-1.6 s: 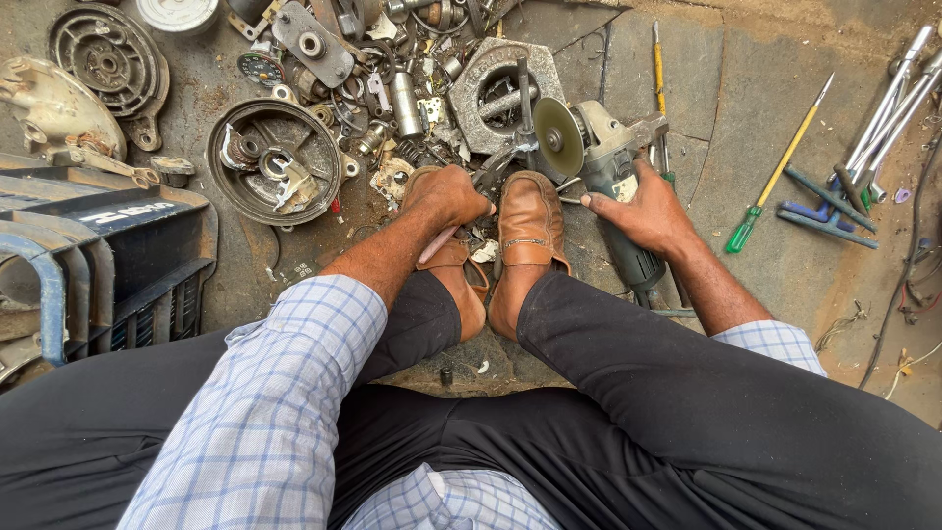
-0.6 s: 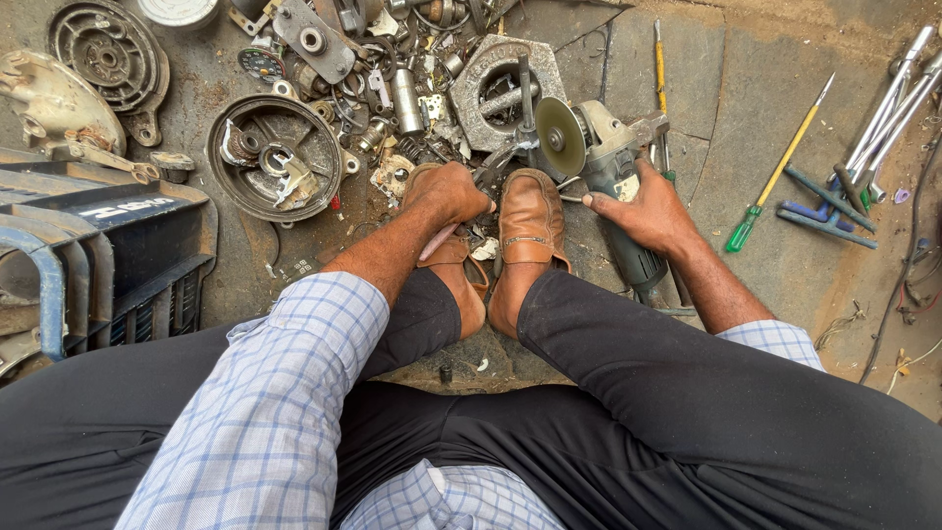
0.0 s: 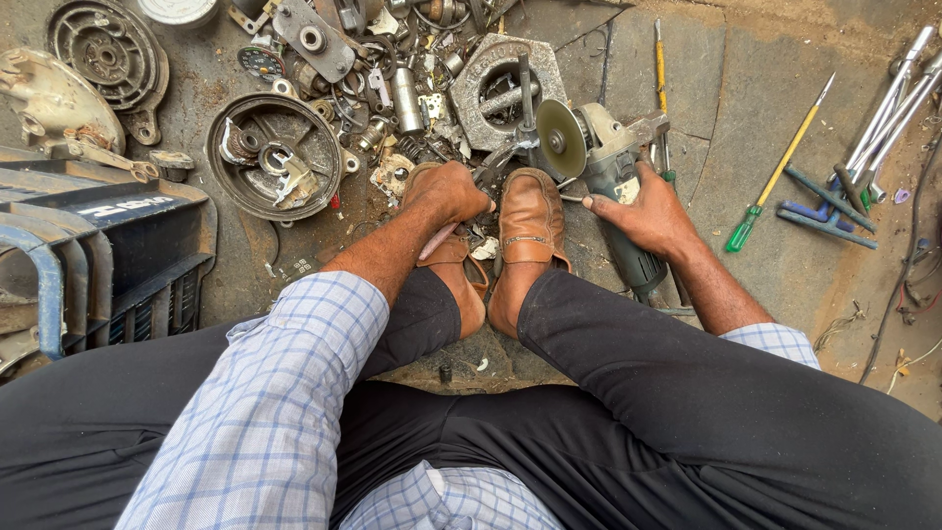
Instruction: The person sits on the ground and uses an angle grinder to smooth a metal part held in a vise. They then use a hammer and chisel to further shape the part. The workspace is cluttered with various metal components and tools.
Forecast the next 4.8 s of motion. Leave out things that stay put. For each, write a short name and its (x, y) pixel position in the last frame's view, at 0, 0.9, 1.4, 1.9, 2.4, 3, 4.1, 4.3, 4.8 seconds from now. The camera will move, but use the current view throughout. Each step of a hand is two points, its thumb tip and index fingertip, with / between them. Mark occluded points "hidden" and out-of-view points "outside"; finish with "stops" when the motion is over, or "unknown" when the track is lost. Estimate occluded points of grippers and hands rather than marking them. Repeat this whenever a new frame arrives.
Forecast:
angle grinder: (608, 181) (646, 175) (683, 189) (676, 192) (670, 189) (672, 193) (656, 194) (663, 207) (690, 219)
pliers with red and pink handles: (471, 191) (465, 190) (472, 175) (472, 166) (461, 170) (459, 172) (453, 179) stops
left hand: (486, 207)/(463, 201) (482, 206)/(462, 206) (484, 198)/(460, 192) (477, 192)/(459, 176) (463, 195)/(446, 187) (459, 193)/(444, 185) (474, 191)/(446, 190) (478, 190)/(449, 199) (474, 191)/(450, 203)
right hand: (590, 203)/(631, 177) (628, 194)/(646, 170) (668, 204)/(684, 188) (656, 209)/(675, 190) (653, 206)/(668, 191) (656, 209)/(672, 193) (635, 216)/(643, 202) (655, 221)/(644, 215) (734, 226)/(674, 228)

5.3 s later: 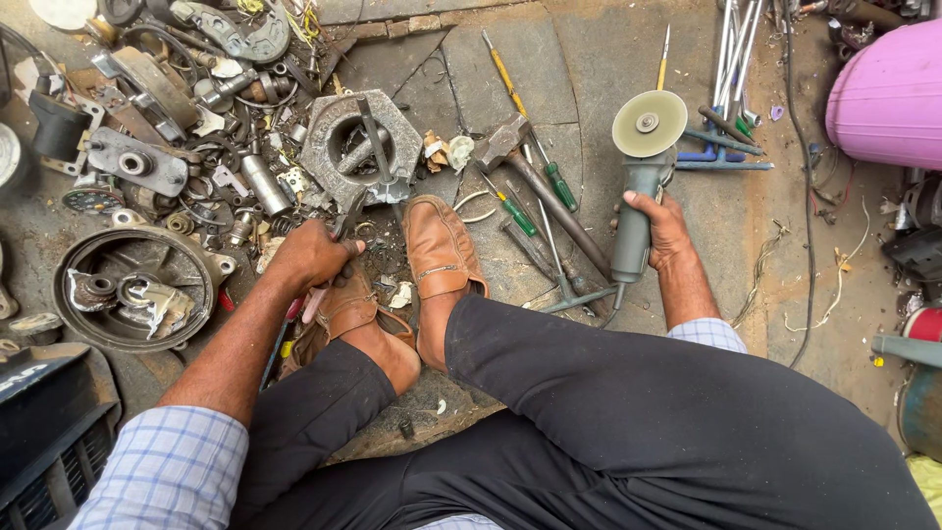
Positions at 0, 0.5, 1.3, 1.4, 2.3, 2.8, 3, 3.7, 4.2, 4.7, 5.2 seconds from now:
angle grinder: (642, 180) (627, 173) (618, 178) stops
pliers with red and pink handles: (333, 244) (333, 247) (325, 252) (325, 254) (340, 255) (328, 258) (324, 259) (259, 277) (239, 294) stops
left hand: (363, 245)/(345, 268) (363, 247)/(344, 268) (367, 247)/(343, 266) (364, 246)/(340, 265) (354, 245)/(344, 261) (349, 247)/(339, 262) (347, 248)/(336, 260) (269, 276)/(254, 265) (268, 388)/(248, 382) (238, 407)/(236, 389) (219, 418)/(203, 406)
right hand: (631, 198)/(634, 193) (622, 186)/(628, 179) (515, 198)/(521, 195) (464, 211)/(463, 200) (410, 195)/(410, 183) (505, 197)/(506, 180) (486, 203)/(480, 186) (462, 202)/(469, 180) (471, 219)/(477, 196) (480, 220)/(488, 198) (487, 223)/(494, 205)

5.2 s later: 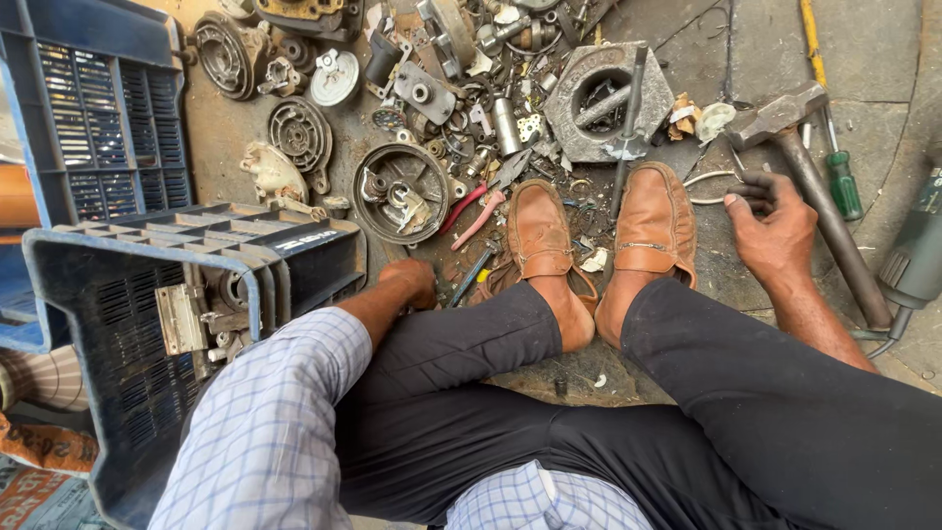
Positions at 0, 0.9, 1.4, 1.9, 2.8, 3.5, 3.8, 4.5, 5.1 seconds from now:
green patterned cloth: hidden (391, 247) (553, 170) (583, 95) (535, 123) (523, 121) (518, 127) (511, 128) (514, 135)
left hand: (429, 309)/(420, 296) (427, 204)/(412, 185) (581, 157)/(583, 104) (571, 68)/(583, 38) (610, 160)/(607, 125) (606, 151)/(596, 113) (605, 150)/(597, 114) (609, 140)/(599, 101) (619, 146)/(616, 101)
right hand: (731, 201)/(747, 181) (728, 193)/(745, 173) (712, 199)/(726, 178) (713, 198)/(728, 175) (691, 149)/(701, 121) (614, 86)/(625, 62) (616, 96)/(627, 74) (613, 95)/(624, 81) (632, 111)/(633, 78)

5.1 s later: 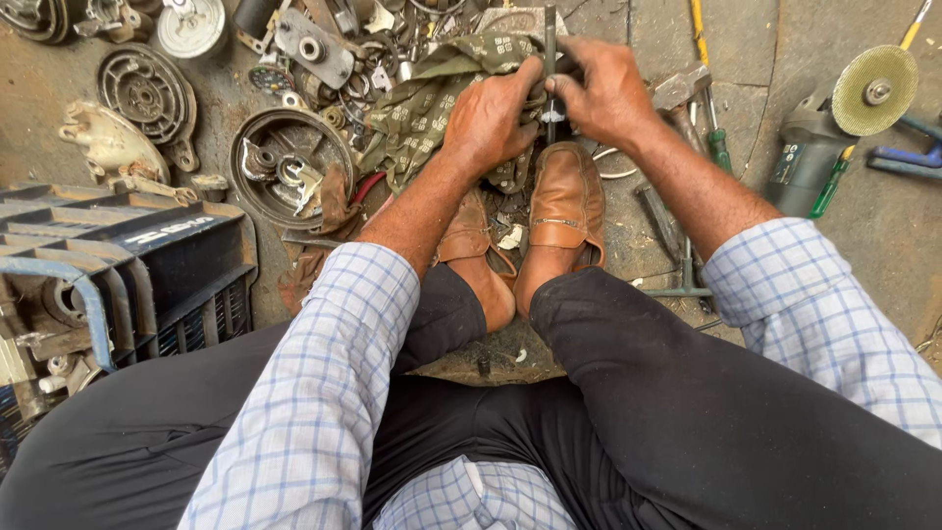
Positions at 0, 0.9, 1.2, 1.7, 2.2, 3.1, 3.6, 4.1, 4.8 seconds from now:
green patterned cloth: (427, 106) (443, 103) (440, 102) (441, 105) (434, 108) (448, 92) stops
hammer: (684, 125) (684, 125) (684, 125) (684, 125) (687, 143) (715, 136) stops
bare steel pliers: (611, 163) (611, 163) (611, 163) (615, 164) (666, 147) stops
left hand: (539, 121)/(536, 73) (538, 126)/(526, 90) (537, 126)/(528, 91) (539, 128)/(534, 91) (533, 127)/(531, 91) (539, 125)/(533, 103) (541, 117)/(539, 94) (554, 117)/(541, 87) (561, 120)/(534, 82)
right hand: (552, 84)/(552, 47) (631, 105)/(633, 81) (624, 116)/(623, 93) (640, 161)/(627, 150) (676, 173)/(678, 170) (588, 120)/(580, 87) (592, 115)/(590, 84) (604, 65)/(598, 32) (618, 78)/(629, 31)

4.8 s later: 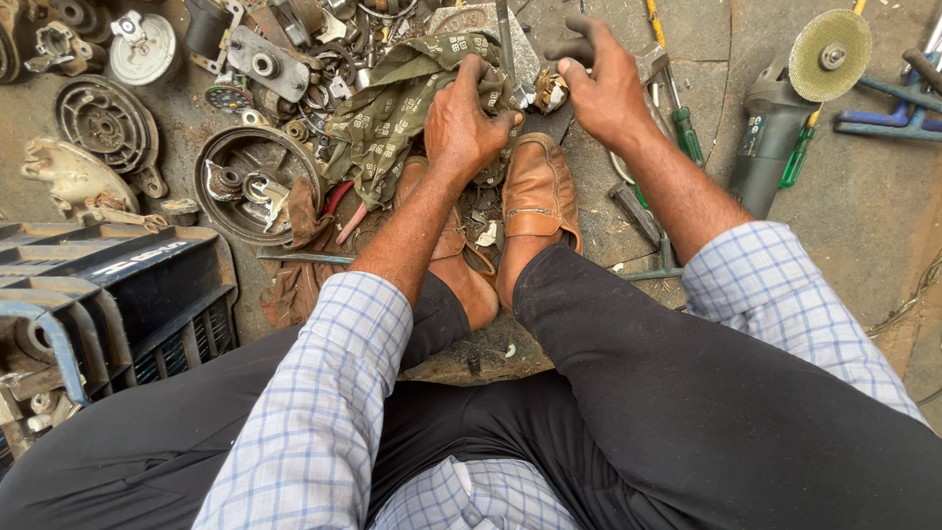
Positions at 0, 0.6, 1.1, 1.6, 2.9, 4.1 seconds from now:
angle grinder: (780, 118) (780, 118) (792, 122) (926, 92) (755, 112) (609, 132)
left hand: (520, 117)/(488, 81) (516, 116)/(494, 85) (509, 117)/(491, 93) (496, 132)/(457, 90) (614, 227)/(590, 208) (514, 118)/(501, 95)
right hand: (570, 69)/(577, 22) (774, 156)/(827, 143) (755, 145)/(776, 142) (834, 126)/(862, 93) (844, 117)/(727, 126) (594, 151)/(623, 126)

